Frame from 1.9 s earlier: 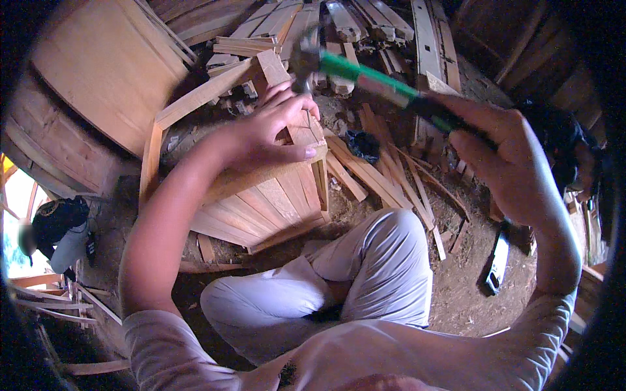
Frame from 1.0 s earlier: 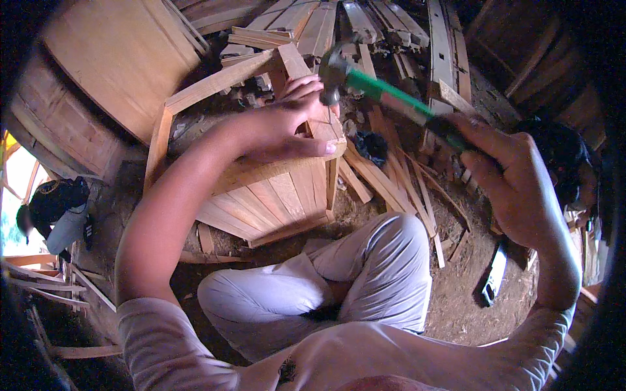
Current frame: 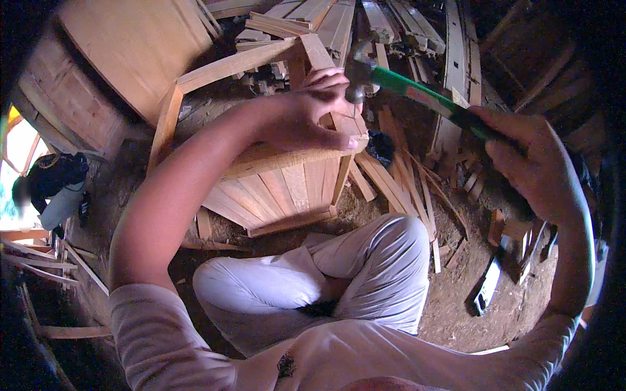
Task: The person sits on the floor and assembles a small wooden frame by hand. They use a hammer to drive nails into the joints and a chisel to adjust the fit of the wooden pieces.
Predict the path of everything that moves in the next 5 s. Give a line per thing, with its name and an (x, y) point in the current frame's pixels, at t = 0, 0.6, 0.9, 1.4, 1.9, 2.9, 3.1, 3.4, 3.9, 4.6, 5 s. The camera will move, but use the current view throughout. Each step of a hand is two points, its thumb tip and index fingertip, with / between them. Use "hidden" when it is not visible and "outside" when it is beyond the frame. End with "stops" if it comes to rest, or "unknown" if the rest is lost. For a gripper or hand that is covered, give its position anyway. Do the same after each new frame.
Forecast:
green-handled claw hammer: (419, 93) (439, 44) (481, 44) (451, 46) (426, 103) (414, 35) (422, 32) (445, 16) (436, 79) (459, 14) (437, 104)
left hand: (345, 147)/(346, 109) (347, 147)/(350, 110) (345, 146)/(347, 109) (348, 149)/(349, 109) (349, 150)/(349, 107) (343, 149)/(352, 88) (349, 150)/(348, 89) (349, 149)/(350, 96) stops
right hand: (501, 120)/(490, 87) (502, 118)/(492, 84) (503, 124)/(491, 91) (508, 121)/(499, 89) (506, 122)/(499, 84) (491, 89)/(472, 60) (499, 76)/(481, 51) (504, 70)/(486, 43) (510, 91)/(490, 52) (512, 90)/(497, 60) (506, 126)/(491, 81)

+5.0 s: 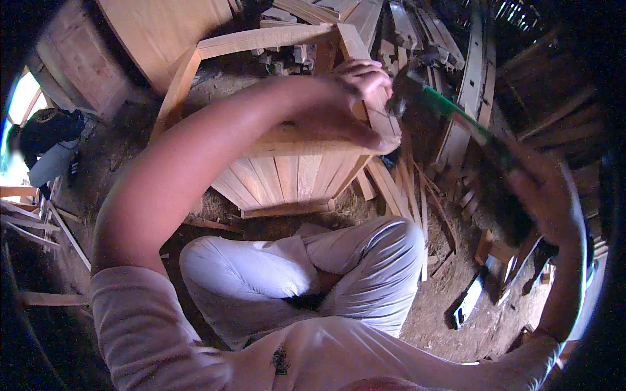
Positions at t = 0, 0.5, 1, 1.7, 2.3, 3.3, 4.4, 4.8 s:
green-handled claw hammer: (465, 119) (502, 46) (490, 75) (524, 65) (521, 71) (533, 71) (440, 209) (424, 211)
slatted wooden box frame: (286, 135) (279, 136) (282, 136) (280, 134) (281, 137) (279, 135) (282, 124) (278, 119)
left hand: (377, 150)/(379, 92) (371, 150)/(381, 95) (373, 151)/(380, 93) (359, 155)/(379, 92) (359, 159)/(380, 94) (361, 158)/(380, 90) (347, 142)/(387, 101) (335, 146)/(379, 102)
right hand: (524, 154)/(519, 111) (530, 129)/(521, 98) (531, 150)/(524, 111) (528, 154)/(526, 119) (526, 165)/(529, 136) (534, 157)/(534, 124) (436, 241)/(434, 228) (422, 239)/(417, 229)

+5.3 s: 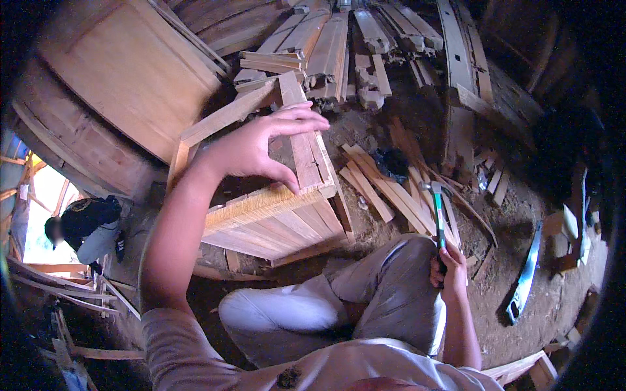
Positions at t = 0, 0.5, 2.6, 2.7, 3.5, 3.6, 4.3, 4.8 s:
slatted wooden box frame: (262, 181) (262, 181) (231, 198) (231, 198) (284, 183) (279, 182) (279, 176) (297, 170)
left hand: (291, 197)/(325, 124) (291, 73)/(286, 86) (132, 148)/(149, 126) (120, 195)/(132, 171) (209, 231)/(216, 220) (209, 232)/(216, 221) (195, 228)/(182, 208) (303, 200)/(274, 126)

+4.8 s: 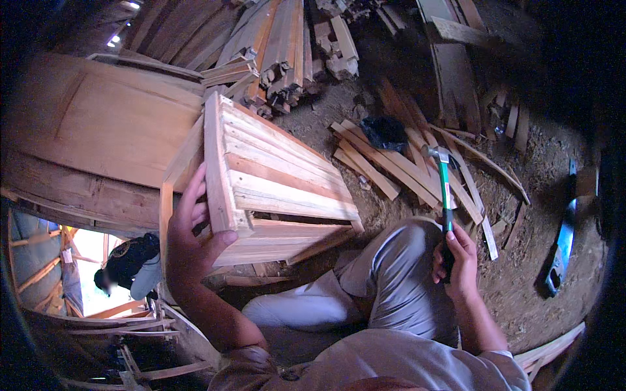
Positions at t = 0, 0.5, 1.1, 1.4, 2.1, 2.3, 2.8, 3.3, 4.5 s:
slatted wooden box frame: (249, 191) (255, 192) (245, 199) (233, 206) (242, 203) (247, 197) (260, 186) (239, 194) (233, 200)
left hand: (235, 234)/(201, 166) (231, 222)/(205, 179) (255, 235)/(219, 169) (260, 229)/(221, 166) (250, 227)/(224, 172) (243, 227)/(220, 172) (223, 248)/(209, 179) (242, 256)/(216, 183) (219, 233)/(203, 177)
right hand: (452, 230)/(441, 222) (452, 231)/(440, 223) (458, 228)/(447, 218) (459, 225)/(448, 214) (469, 251)/(470, 245) (467, 255)/(463, 256) (406, 155)/(411, 155) (389, 130)/(394, 133) (397, 105)/(399, 100)

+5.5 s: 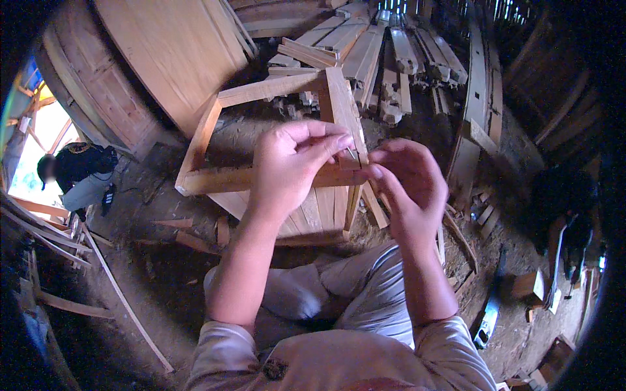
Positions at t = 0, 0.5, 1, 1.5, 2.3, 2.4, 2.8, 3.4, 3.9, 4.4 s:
green-handled claw hammer: hidden hidden hidden hidden (445, 284) (446, 283) (445, 263) (456, 293) (461, 322) (470, 314)
small metal nail: (352, 155) (349, 147) (353, 146) (309, 161) (390, 225) (394, 229) (397, 240) (481, 261) (462, 291) (463, 291)
left hand: (344, 140)/(344, 136) (342, 147)/(340, 140) (348, 147)/(344, 141) (295, 166)/(293, 159) (368, 251)/(371, 246) (391, 232)/(392, 229) (398, 236)/(396, 233) (478, 250)/(476, 246) (462, 290)/(462, 288) (462, 291)/(462, 289)
right hand: (377, 170)/(388, 148) (440, 274)/(440, 272) (417, 315)/(421, 306) (421, 307)/(423, 299) (434, 309)/(435, 303) (436, 302)/(436, 301) (436, 283)/(436, 280) (442, 309)/(440, 309) (449, 335)/(449, 335) (458, 333)/(468, 324)

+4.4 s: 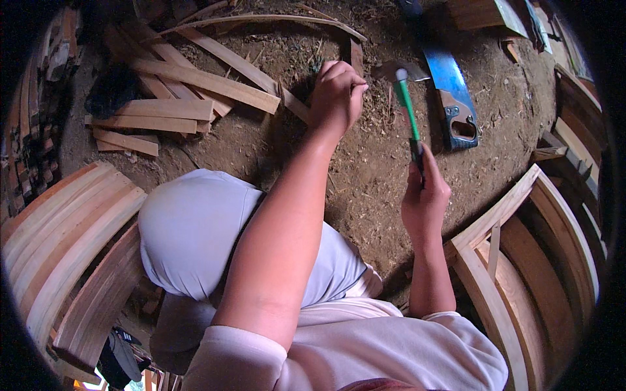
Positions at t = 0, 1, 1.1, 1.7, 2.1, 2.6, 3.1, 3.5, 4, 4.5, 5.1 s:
green-handled claw hammer: (412, 119) (408, 120) (413, 119) (429, 119) (410, 124) (425, 125) (407, 120) (346, 102) (118, 168) (119, 170) (115, 174)
small metal nail: (365, 85) (368, 87) (367, 88) (368, 89) (367, 92) (373, 61) outside (47, 178) hidden hidden hidden
left hand: (363, 85)/(358, 83) (365, 86)/(360, 85) (365, 86)/(360, 85) (366, 89)/(362, 88) (367, 91)/(360, 91) (381, 64)/(372, 62) (249, 8)/outside (79, 323)/(63, 307) unknown
right hand: (413, 167)/(420, 142) (419, 169)/(424, 146) (419, 170)/(424, 146) (424, 170)/(434, 146) (415, 173)/(420, 151) (418, 173)/(419, 160) (401, 171)/(403, 153) (354, 166)/(351, 142) (157, 203)/(154, 192) (154, 204)/(151, 191) (152, 208)/(147, 197)

